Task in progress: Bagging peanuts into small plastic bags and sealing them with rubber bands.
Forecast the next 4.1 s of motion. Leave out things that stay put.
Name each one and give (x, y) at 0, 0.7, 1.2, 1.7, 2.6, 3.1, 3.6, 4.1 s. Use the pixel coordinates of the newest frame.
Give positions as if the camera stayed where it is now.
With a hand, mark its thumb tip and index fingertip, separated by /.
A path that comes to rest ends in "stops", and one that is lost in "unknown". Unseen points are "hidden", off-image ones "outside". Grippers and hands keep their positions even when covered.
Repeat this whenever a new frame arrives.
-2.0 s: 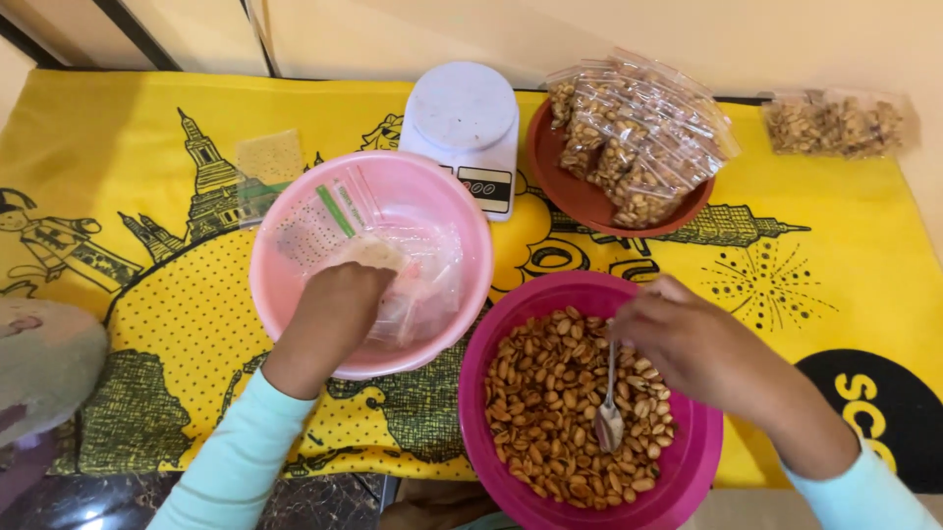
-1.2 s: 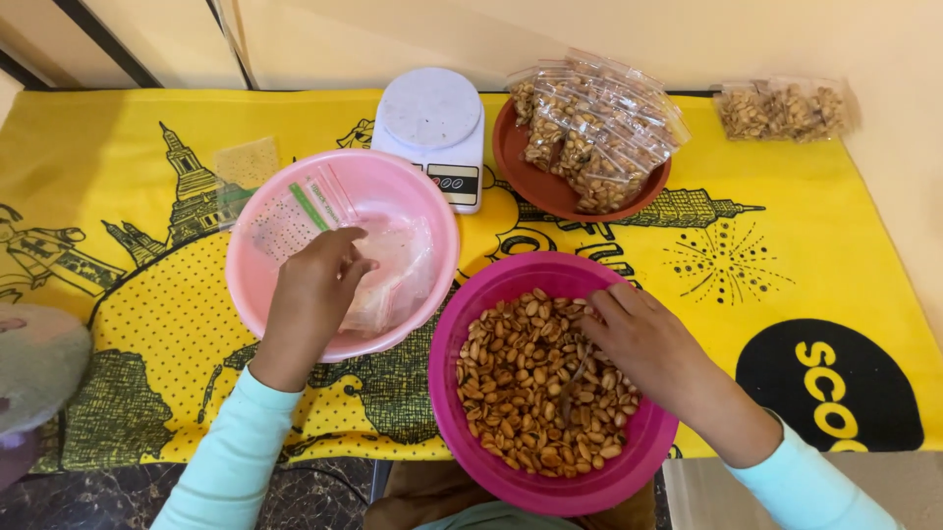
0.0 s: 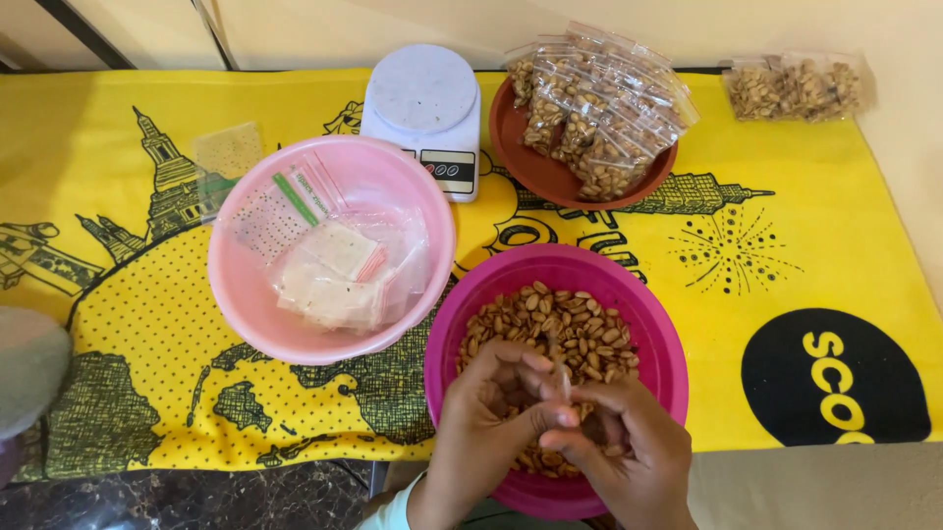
metal spoon: (609, 432) (631, 443) (613, 446) hidden hidden hidden hidden (603, 444)
small clear plastic bag: (561, 375) (600, 355) (580, 351) (584, 352) (587, 360) (546, 374) (587, 390) (547, 394)
left hand: (575, 413)/(545, 370) (363, 318)/(352, 317) (522, 387)/(518, 384) (582, 409)/(567, 389) (562, 410)/(568, 389) (552, 407)/(560, 386) (578, 430)/(584, 403) (562, 411)/(537, 371)
right hand: (546, 433)/(571, 395) (647, 378)/(639, 378) (610, 376)/(610, 365) (580, 404)/(595, 393) (576, 411)/(599, 411) (586, 401)/(601, 400) (584, 413)/(606, 398) (603, 407)/(581, 376)

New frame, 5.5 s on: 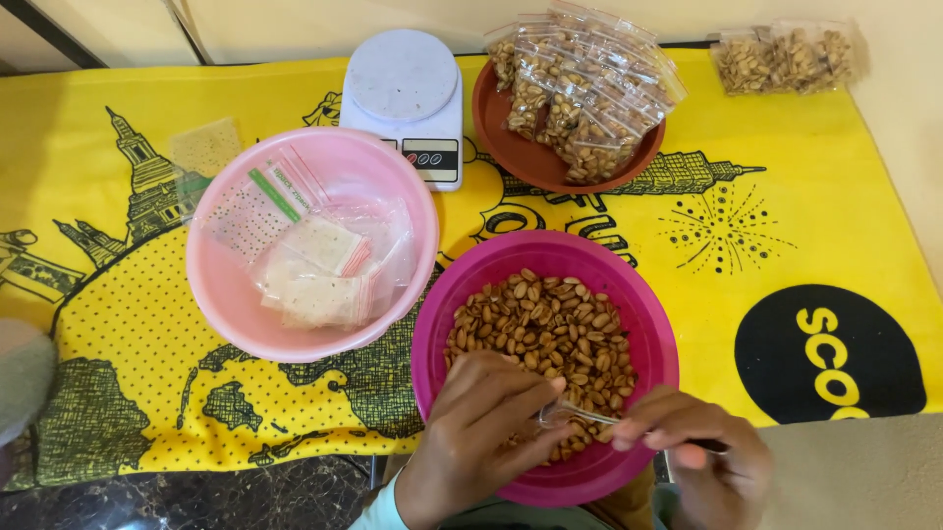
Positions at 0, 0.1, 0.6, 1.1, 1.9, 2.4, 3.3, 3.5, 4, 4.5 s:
metal spoon: (607, 421) (596, 423) (629, 439) (587, 451) (630, 434) (646, 394) (620, 412) (617, 406) (655, 389) (611, 420)
small clear plastic bag: (548, 414) (547, 420) (555, 428) (540, 443) (563, 429) (596, 392) (585, 421) (589, 415) (500, 376) (516, 381)
left hand: (574, 424)/(562, 386) (570, 425)/(560, 395) (580, 463)/(560, 391) (586, 482)/(569, 423) (586, 454)/(562, 402) (531, 404)/(528, 357) (585, 450)/(584, 397) (587, 437)/(582, 397) (521, 387)/(503, 347) (534, 395)/(519, 358)
right hand: (681, 452)/(644, 437) (663, 448)/(627, 437) (716, 467)/(672, 450) (625, 462)/(595, 447) (627, 435)/(596, 429) (722, 406)/(689, 390) (636, 408)/(610, 402) (630, 397)/(609, 393) (722, 390)/(692, 389) (626, 412)/(619, 385)

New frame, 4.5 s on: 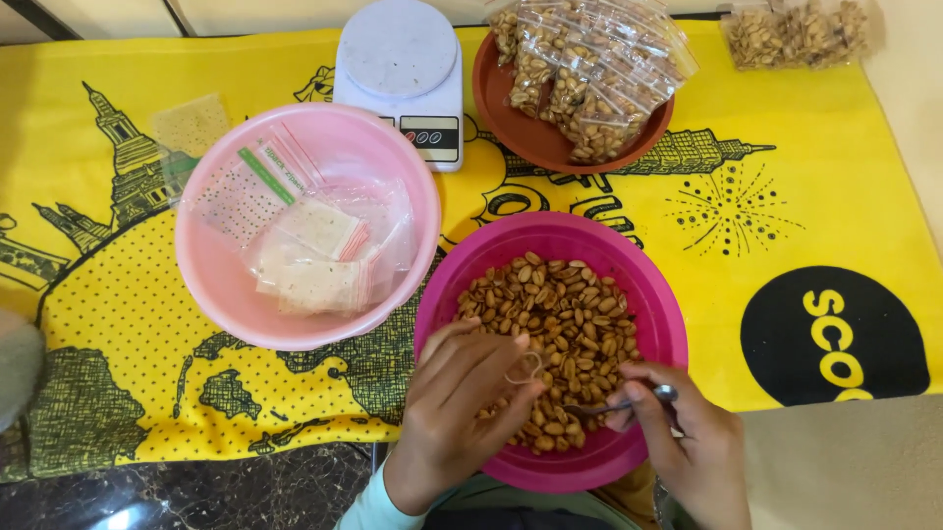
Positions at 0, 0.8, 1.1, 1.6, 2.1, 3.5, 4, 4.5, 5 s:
metal spoon: (616, 406) (658, 391) (656, 371) (577, 364) (611, 364) (592, 380) (665, 375) (620, 349) (585, 372)
small clear plastic bag: (522, 370) (558, 385) (526, 367) (494, 357) (501, 362) (510, 362) (530, 376) (495, 358) (494, 361)
left hand: (541, 384)/(525, 346) (560, 402)/(556, 360) (543, 387)/(527, 345) (516, 372)/(487, 334) (521, 380)/(497, 334) (528, 382)/(503, 345) (548, 394)/(534, 355) (515, 376)/(493, 339) (513, 377)/(488, 334)
right hand: (632, 398)/(624, 370) (706, 377)/(709, 365) (720, 376)/(720, 354) (563, 369)/(553, 340) (657, 334)/(641, 307) (618, 357)/(605, 338) (737, 355)/(726, 346) (653, 349)/(652, 324) (606, 348)/(591, 330)

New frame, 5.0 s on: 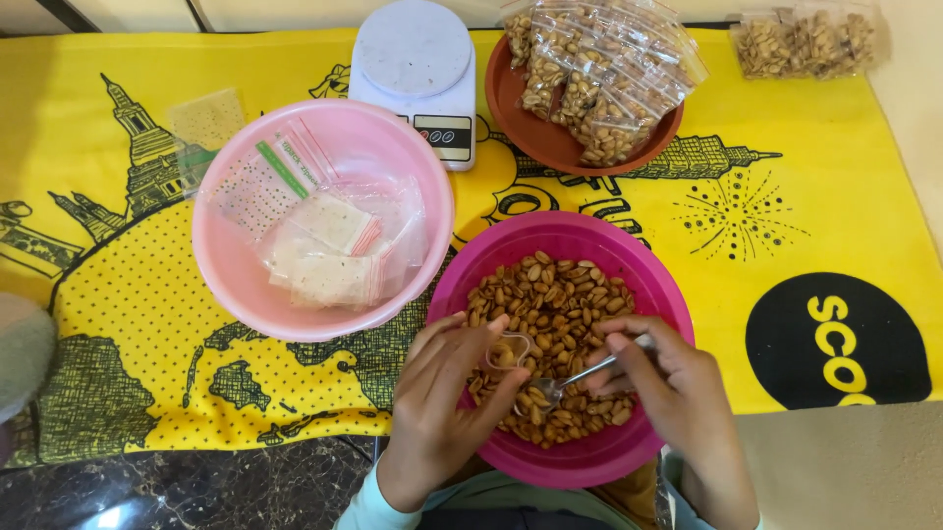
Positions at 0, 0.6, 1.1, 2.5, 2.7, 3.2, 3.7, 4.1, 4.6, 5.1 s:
metal spoon: (592, 370) (648, 369) (605, 336) (625, 369) (652, 340) (536, 352) (602, 351) (651, 346) (603, 381) (631, 384)
small clear plastic bag: (507, 353) (542, 362) (498, 343) (532, 365) (520, 352) (481, 345) (495, 348) (535, 365) (526, 370) (542, 377)
left hand: (525, 371)/(502, 327) (554, 386)/(537, 342) (517, 358)/(493, 320) (547, 380)/(530, 331) (535, 371)/(516, 329) (498, 356)/(463, 317) (514, 362)/(488, 322) (552, 377)/(535, 340) (545, 383)/(529, 335) (569, 443)/(529, 337)
right hand: (614, 346)/(599, 328) (687, 362)/(690, 347) (638, 333)/(635, 304) (657, 375)/(665, 329) (701, 341)/(708, 312) (576, 349)/(551, 323) (641, 325)/(613, 298) (705, 332)/(699, 292) (631, 403)/(610, 367) (687, 404)/(684, 383)

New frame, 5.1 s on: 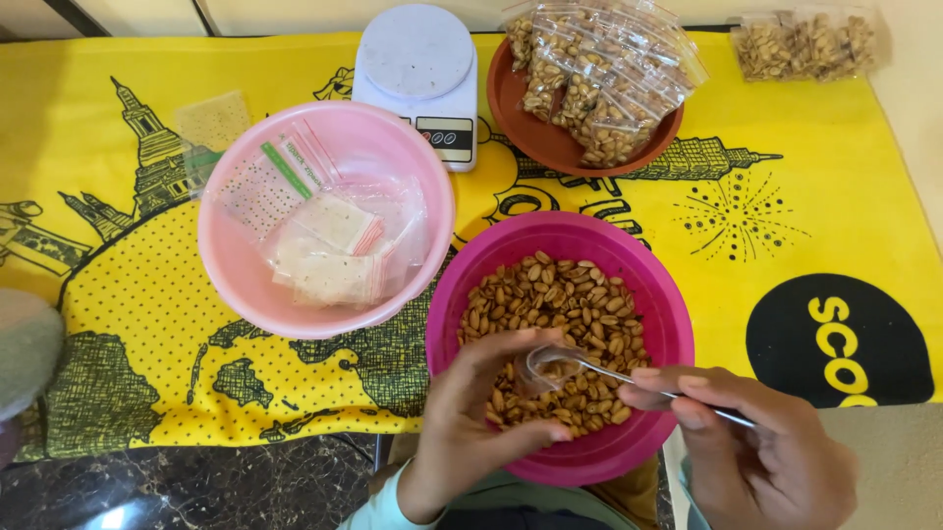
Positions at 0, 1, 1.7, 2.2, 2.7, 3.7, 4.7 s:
metal spoon: (631, 380) (656, 390) (659, 397) (608, 347) (588, 364) (687, 327) (665, 393)
small clear plastic bag: (542, 372) (579, 404) (565, 398) (506, 365) (509, 361) (556, 376) (556, 389)
left hand: (569, 438)/(530, 333) (562, 402)/(600, 357) (580, 420)/(595, 363) (475, 354)/(523, 324) (487, 352)/(521, 321) (536, 363)/(566, 340) (569, 403)/(580, 351)
right hand: (685, 399)/(683, 379) (713, 395)/(704, 365) (721, 415)/(706, 386) (596, 352)/(586, 328) (606, 340)/(594, 322) (754, 294)/(753, 264) (765, 476)/(732, 400)

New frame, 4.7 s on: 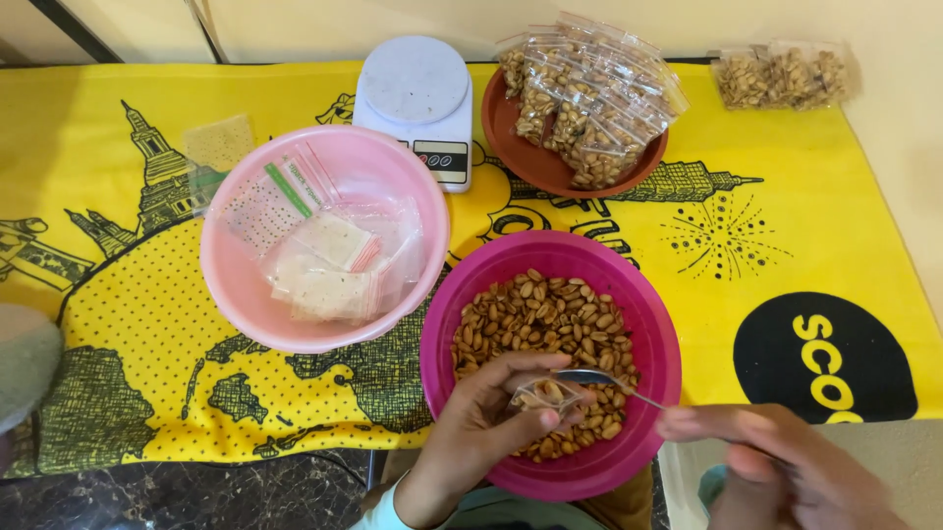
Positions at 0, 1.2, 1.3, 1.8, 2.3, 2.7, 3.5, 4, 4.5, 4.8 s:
metal spoon: (651, 402) (651, 357) (652, 353) (582, 355) (583, 355) (574, 355) (564, 354) (568, 356) (554, 350) (567, 356)
small clear plastic bag: (547, 399) (526, 381) (526, 378) (562, 384) (569, 385) (563, 384) (562, 392) (563, 396) (534, 358) (599, 150)
left hand: (559, 412)/(570, 362) (527, 376)/(540, 371) (531, 375)/(546, 367) (549, 377)/(550, 356) (555, 376)/(560, 366) (555, 379)/(557, 360) (560, 389)/(567, 375) (544, 390)/(551, 393) (510, 361)/(489, 314) (371, 271)/(377, 236)
right hand: (747, 483)/(714, 408) (685, 342)/(683, 324) (680, 344)/(683, 325) (606, 397)/(612, 361) (585, 381)/(584, 378) (579, 382)/(579, 374) (570, 386)/(568, 376) (556, 395)/(584, 388) (570, 379)/(575, 358) (632, 151)/(640, 152)

